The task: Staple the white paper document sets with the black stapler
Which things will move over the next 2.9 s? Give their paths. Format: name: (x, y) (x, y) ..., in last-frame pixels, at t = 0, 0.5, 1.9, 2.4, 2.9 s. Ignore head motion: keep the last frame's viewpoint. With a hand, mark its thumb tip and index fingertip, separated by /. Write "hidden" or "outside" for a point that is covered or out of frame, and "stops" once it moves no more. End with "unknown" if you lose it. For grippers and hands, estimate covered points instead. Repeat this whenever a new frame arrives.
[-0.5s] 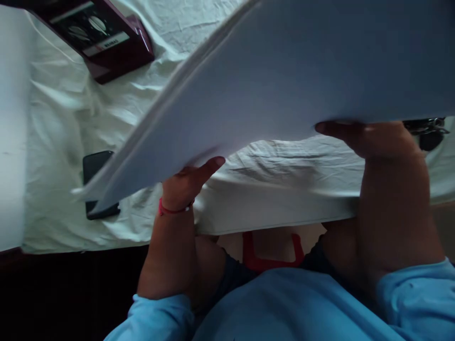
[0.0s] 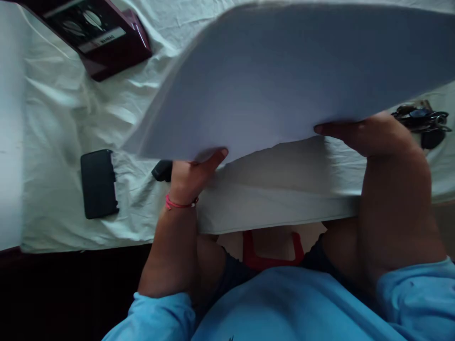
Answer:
stack of white paper documents: (288, 76) (293, 71) (270, 91) (279, 82) hidden
left hand: (226, 152)/(211, 141) (225, 145)/(216, 151) (225, 142)/(222, 144) (221, 143)/(219, 152) (187, 141)/(190, 139)
right hand: (316, 133)/(325, 116) (315, 131)/(328, 119) (321, 121)/(330, 118) unknown

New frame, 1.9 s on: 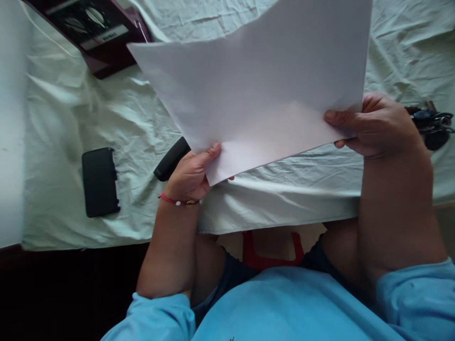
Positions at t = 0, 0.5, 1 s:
stack of white paper documents: (274, 90) (283, 81) hidden
left hand: (227, 141)/(224, 143) (223, 142)/(221, 151) (189, 139)/(192, 138)

